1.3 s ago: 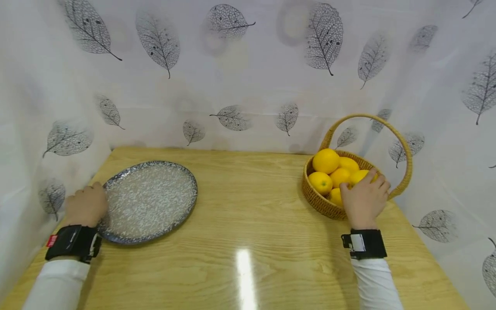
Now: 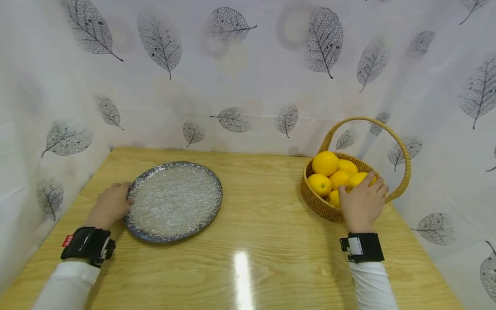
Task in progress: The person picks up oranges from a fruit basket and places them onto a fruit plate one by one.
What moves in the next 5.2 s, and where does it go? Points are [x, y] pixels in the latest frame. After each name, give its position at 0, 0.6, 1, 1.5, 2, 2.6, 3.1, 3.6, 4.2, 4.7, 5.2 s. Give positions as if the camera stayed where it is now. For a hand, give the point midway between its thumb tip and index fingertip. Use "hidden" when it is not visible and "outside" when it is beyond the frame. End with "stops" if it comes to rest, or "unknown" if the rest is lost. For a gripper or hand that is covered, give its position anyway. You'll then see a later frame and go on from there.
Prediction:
speckled ceramic plate: [174, 201] [208, 205] [227, 209] [243, 213] [249, 215] stops
yellow orange: [362, 186] [361, 186] [361, 186] [361, 186] [360, 185] [336, 181] [258, 175] [237, 177] [237, 180] stops
left hand: [129, 193] [168, 193] [190, 199] [201, 197] [207, 200] [206, 202] stops

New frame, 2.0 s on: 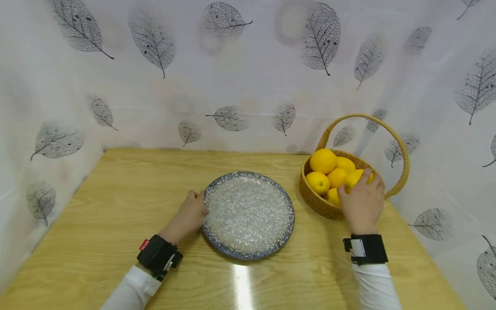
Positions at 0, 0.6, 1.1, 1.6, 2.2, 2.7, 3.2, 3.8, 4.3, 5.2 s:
yellow orange: [359, 183] [335, 179] [257, 174] [235, 177] [235, 180] stops
right hand: [358, 177] [329, 175] [252, 173] [229, 176] [226, 180] [226, 179] [227, 180] [242, 173] [282, 169] [341, 184]

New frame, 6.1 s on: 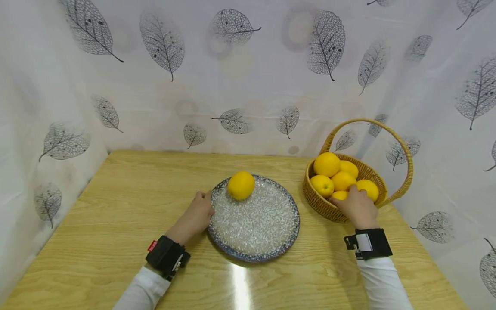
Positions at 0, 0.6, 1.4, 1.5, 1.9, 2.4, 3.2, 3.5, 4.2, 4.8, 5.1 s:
yellow orange: [344, 201] [345, 201] [345, 200] [345, 199] [347, 197] [350, 190] [342, 175] [326, 174] [287, 172] [268, 180] [266, 182]
right hand: [341, 195] [342, 196] [341, 195] [341, 195] [343, 192] [347, 185] [338, 171] [323, 169] [283, 170] [262, 178] [260, 181]

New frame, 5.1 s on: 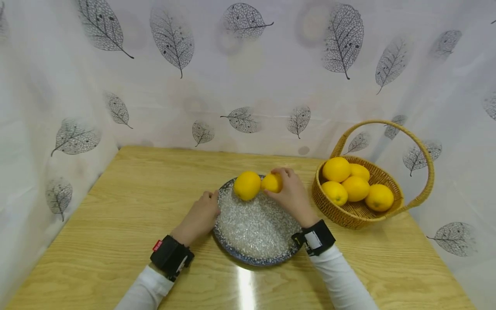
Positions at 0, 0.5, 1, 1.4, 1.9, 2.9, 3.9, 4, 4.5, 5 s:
right hand: [268, 182] [262, 187] [263, 188] [265, 189] [265, 189] [316, 175] [329, 184] stops

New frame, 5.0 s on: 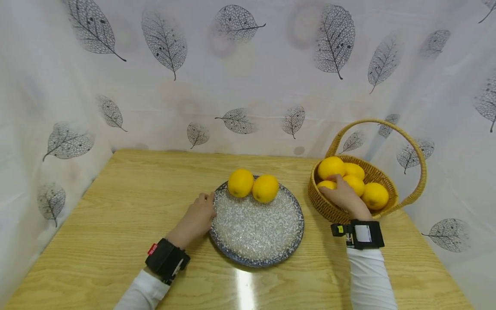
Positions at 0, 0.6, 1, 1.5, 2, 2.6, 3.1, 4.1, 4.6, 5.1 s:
yellow orange: [329, 191] [333, 189] [334, 187] [335, 185] [336, 182] [328, 180] [322, 180] [304, 182] [299, 184] [293, 186]
right hand: [324, 184] [329, 182] [331, 180] [331, 178] [331, 176] [323, 177] [315, 177] [299, 180] [294, 182] [289, 184]

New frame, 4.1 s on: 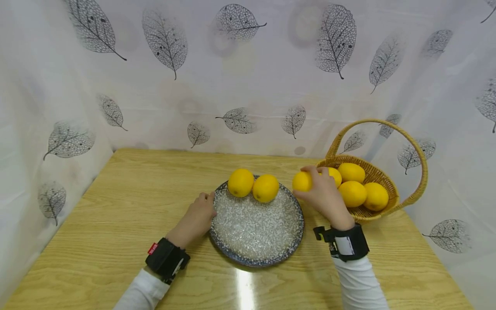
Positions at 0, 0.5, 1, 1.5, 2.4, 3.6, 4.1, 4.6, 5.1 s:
yellow orange: [305, 183] [299, 184] [294, 186] [290, 188] [286, 192] [286, 195] stops
right hand: [299, 180] [294, 182] [289, 184] [285, 186] [280, 190] [280, 190] [281, 189] [281, 186] [287, 181]

